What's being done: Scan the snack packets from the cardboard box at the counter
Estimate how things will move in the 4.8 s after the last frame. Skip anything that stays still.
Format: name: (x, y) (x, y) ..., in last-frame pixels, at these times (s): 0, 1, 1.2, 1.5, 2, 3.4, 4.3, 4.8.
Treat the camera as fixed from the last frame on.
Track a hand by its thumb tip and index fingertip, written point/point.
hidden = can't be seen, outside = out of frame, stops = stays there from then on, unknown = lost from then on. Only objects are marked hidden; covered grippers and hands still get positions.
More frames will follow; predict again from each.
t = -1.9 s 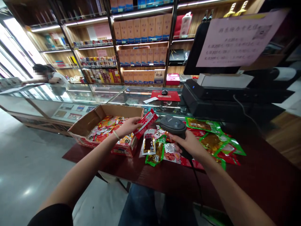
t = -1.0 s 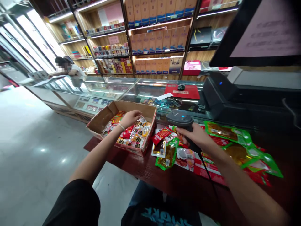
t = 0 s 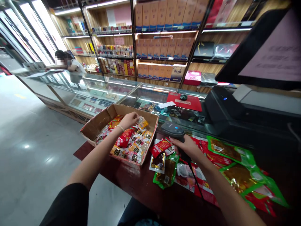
black barcode scanner: (173, 131) (195, 142) (202, 143) (205, 144) (174, 132) (177, 125) (173, 129) (193, 126)
small yellow snack packet: (142, 123) (162, 125) (162, 133) (164, 144) stops
small pink snack packet: hidden hidden hidden hidden (140, 126) (151, 118) (150, 120) (163, 129)
left hand: (140, 119)/(139, 119) (162, 125)/(164, 123) (165, 132)/(167, 131) (167, 131)/(169, 129) (139, 124)/(139, 123) (151, 116)/(151, 117) (149, 123)/(149, 117) (165, 130)/(165, 125)
right hand: (169, 138)/(174, 146) (190, 150)/(192, 153) (196, 151)/(197, 153) (198, 152)/(200, 156) (170, 140)/(175, 145) (173, 132)/(173, 137) (168, 135)/(171, 140) (188, 132)/(190, 134)

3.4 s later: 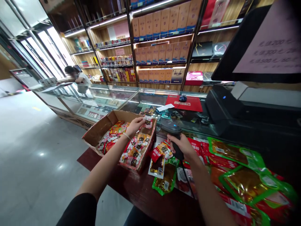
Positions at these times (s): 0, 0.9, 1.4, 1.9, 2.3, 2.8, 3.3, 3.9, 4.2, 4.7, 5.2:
black barcode scanner: (171, 128) (168, 132) (189, 128) (193, 126) (172, 129) (163, 134) (165, 133) (162, 136) (172, 131) (194, 126) (171, 132)
small pink snack packet: (149, 122) (147, 124) (161, 132) (169, 156) (169, 156) (169, 156) (169, 156) (169, 156) (169, 156) hidden hidden
small yellow snack packet: hidden hidden hidden hidden (145, 139) (146, 138) (141, 124) (144, 122) (147, 123) (171, 156) (171, 156)
left hand: (146, 120)/(148, 121) (146, 127)/(145, 121) (160, 133)/(161, 128) (158, 127)/(159, 126) (140, 136)/(142, 133) (140, 141)/(143, 137) (140, 121)/(140, 121) (142, 122)/(144, 120) (145, 124)/(146, 121) (164, 130)/(165, 129) (144, 132)/(144, 129)
right hand: (167, 135)/(169, 140) (163, 138)/(167, 143) (183, 134)/(186, 137) (187, 132)/(190, 136) (167, 135)/(171, 138) (160, 140)/(163, 142) (161, 140)/(165, 143) (158, 144)/(162, 145) (168, 139)/(172, 141) (187, 133)/(189, 137) (166, 139)/(170, 142)

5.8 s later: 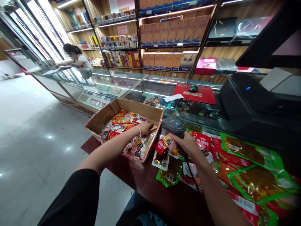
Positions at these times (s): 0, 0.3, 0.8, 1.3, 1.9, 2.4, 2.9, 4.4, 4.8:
black barcode scanner: (174, 127) (177, 126) (176, 128) (210, 120) (195, 124) (164, 131) (164, 131) (181, 128) (180, 128)
small yellow snack packet: (153, 129) (150, 114) (152, 112) (167, 122) (177, 150) stops
small pink snack packet: hidden hidden hidden hidden hidden (144, 135) (144, 133) (161, 111) (157, 111)
left hand: (150, 132)/(153, 127) (148, 116)/(149, 116) (152, 113)/(152, 113) (171, 126)/(171, 124) (159, 122)/(158, 119) (139, 131)/(140, 128) (143, 140)/(143, 130) (154, 117)/(158, 109) (156, 117)/(153, 102)
right hand: (169, 134)/(172, 137) (172, 133)/(176, 138) (172, 136)/(175, 140) (202, 128)/(202, 134) (189, 131)/(190, 134) (160, 140)/(164, 140) (160, 140)/(164, 140) (176, 137)/(181, 143) (174, 138)/(179, 143)

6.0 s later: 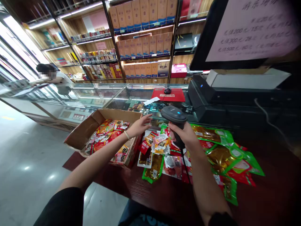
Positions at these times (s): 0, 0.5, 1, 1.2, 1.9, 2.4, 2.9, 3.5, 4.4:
black barcode scanner: (174, 116) (152, 125) (145, 130) (145, 130) (148, 128) (145, 132) (147, 131) (185, 114) (145, 131)
small yellow snack packet: hidden hidden (123, 151) (124, 146) (116, 120) (121, 121) (121, 122) (165, 131) hidden
left hand: (151, 126)/(152, 115) (122, 134)/(124, 132) (121, 154)/(127, 147) (123, 149)/(126, 146) (116, 110)/(129, 115) (122, 112)/(135, 121) (122, 114)/(135, 121) (158, 122)/(160, 120) (111, 143)/(113, 139)
right hand: (168, 124)/(169, 127) (147, 133)/(152, 137) (140, 138)/(146, 140) (141, 138)/(147, 141) (144, 136)/(149, 139) (142, 141)/(146, 141) (143, 140)/(148, 140) (178, 121)/(179, 125) (141, 140)/(148, 143)

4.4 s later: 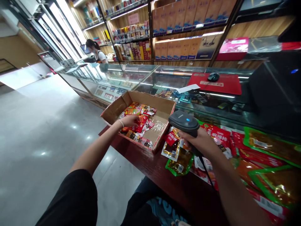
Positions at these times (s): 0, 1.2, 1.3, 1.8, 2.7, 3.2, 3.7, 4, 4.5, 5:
black barcode scanner: (184, 123) (184, 121) (187, 121) (200, 116) (205, 106) (173, 104) (176, 104) (177, 103) (173, 105) (220, 116)
small pink snack packet: (147, 144) (154, 115) (160, 110) (179, 103) (195, 127) hidden hidden hidden hidden hidden
small pink snack packet: hidden hidden hidden hidden hidden (150, 112) (152, 114) (155, 101) (154, 98) (186, 114)
left hand: (138, 126)/(140, 123) (154, 114)/(150, 114) (158, 109)/(153, 110) (175, 111)/(176, 101) (168, 111)/(170, 106) (148, 110)/(147, 107) (152, 112)/(152, 111) (153, 103)/(155, 101) (154, 100)/(156, 100) (186, 116)/(187, 113)
right hand: (178, 132)/(184, 137) (178, 131)/(184, 135) (180, 129)/(185, 133) (193, 124)/(196, 129) (196, 117)/(198, 121) (167, 112)/(171, 115) (170, 111)/(174, 114) (172, 110)/(175, 114) (169, 113)/(172, 116) (212, 124)/(216, 127)

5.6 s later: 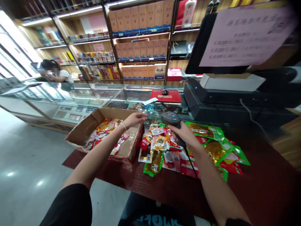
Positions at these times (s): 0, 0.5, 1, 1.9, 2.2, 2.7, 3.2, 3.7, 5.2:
black barcode scanner: (172, 119) (132, 124) (126, 127) (146, 126) (145, 131) (151, 132) (201, 134) (195, 131) (135, 126)
red snack packet: hidden (113, 137) (114, 138) (126, 118) (129, 119) (131, 119) (170, 126) (174, 134) (174, 134)
red snack packet: hidden hidden hidden hidden hidden hidden (120, 134) (120, 134) (113, 127)
left hand: (147, 120)/(147, 117) (111, 134)/(113, 131) (107, 144)/(109, 140) (123, 109)/(132, 114) (129, 118)/(133, 115) (132, 117)/(137, 117) (175, 116)/(176, 122) (169, 115)/(172, 119) (116, 128)/(115, 129)
right hand: (167, 126)/(171, 128) (131, 132)/(135, 132) (124, 135)/(130, 135) (143, 134)/(146, 134) (144, 139)/(145, 136) (151, 141)/(150, 136) (196, 141)/(199, 143) (191, 138)/(195, 141) (133, 134)/(136, 134)

